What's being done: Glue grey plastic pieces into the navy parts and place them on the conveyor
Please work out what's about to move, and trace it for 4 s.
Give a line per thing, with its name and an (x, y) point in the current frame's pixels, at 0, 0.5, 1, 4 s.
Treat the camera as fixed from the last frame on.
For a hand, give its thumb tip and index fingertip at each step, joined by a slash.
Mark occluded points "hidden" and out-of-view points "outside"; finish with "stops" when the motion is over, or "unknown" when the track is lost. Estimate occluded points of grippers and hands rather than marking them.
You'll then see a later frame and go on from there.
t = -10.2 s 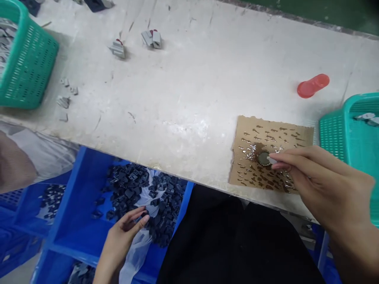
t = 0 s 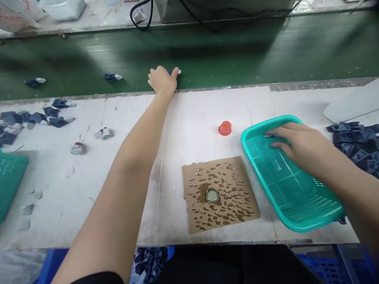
grey plastic piece: (179, 72) (166, 74) stops
navy plastic part: (172, 73) (159, 77) stops
grey plastic piece: hidden (283, 185) (240, 225) (146, 106)
navy plastic part: hidden hidden outside (141, 108)
grey plastic piece: (282, 141) (282, 141) (282, 141) (257, 200)
left hand: (179, 66)/(166, 73) (135, 256)/(136, 255) (155, 282)/outside unknown
right hand: (272, 140)/(265, 137) (280, 184)/(279, 179) (240, 221)/(237, 205) (251, 208)/(239, 195)

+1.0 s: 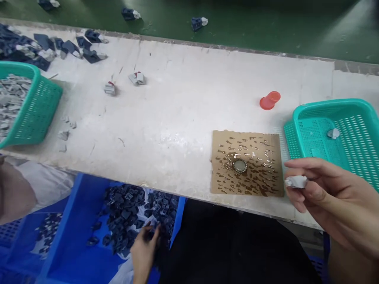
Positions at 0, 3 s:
grey plastic piece: (296, 182) (216, 23)
navy plastic part: (150, 231) (209, 26)
grey plastic piece: (333, 133) (299, 172)
right hand: (282, 184)/(275, 172) (307, 171)/(285, 160)

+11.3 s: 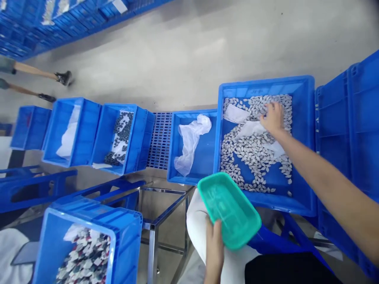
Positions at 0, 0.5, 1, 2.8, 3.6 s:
teal plastic basket: (229, 210) (237, 158) (237, 175) (238, 172) (237, 172)
white mesh cloth: (261, 136) (261, 136) (261, 136) (275, 102) (265, 108)
left hand: (221, 213)/(215, 203) (245, 172)/(226, 164) (239, 184)/(224, 179) (243, 181)/(234, 178) (244, 180)/(235, 177)
right hand: (256, 121)/(261, 113) (238, 147)/(240, 142) (264, 116)/(268, 111) (270, 111)/(276, 105) (241, 163)/(242, 159)

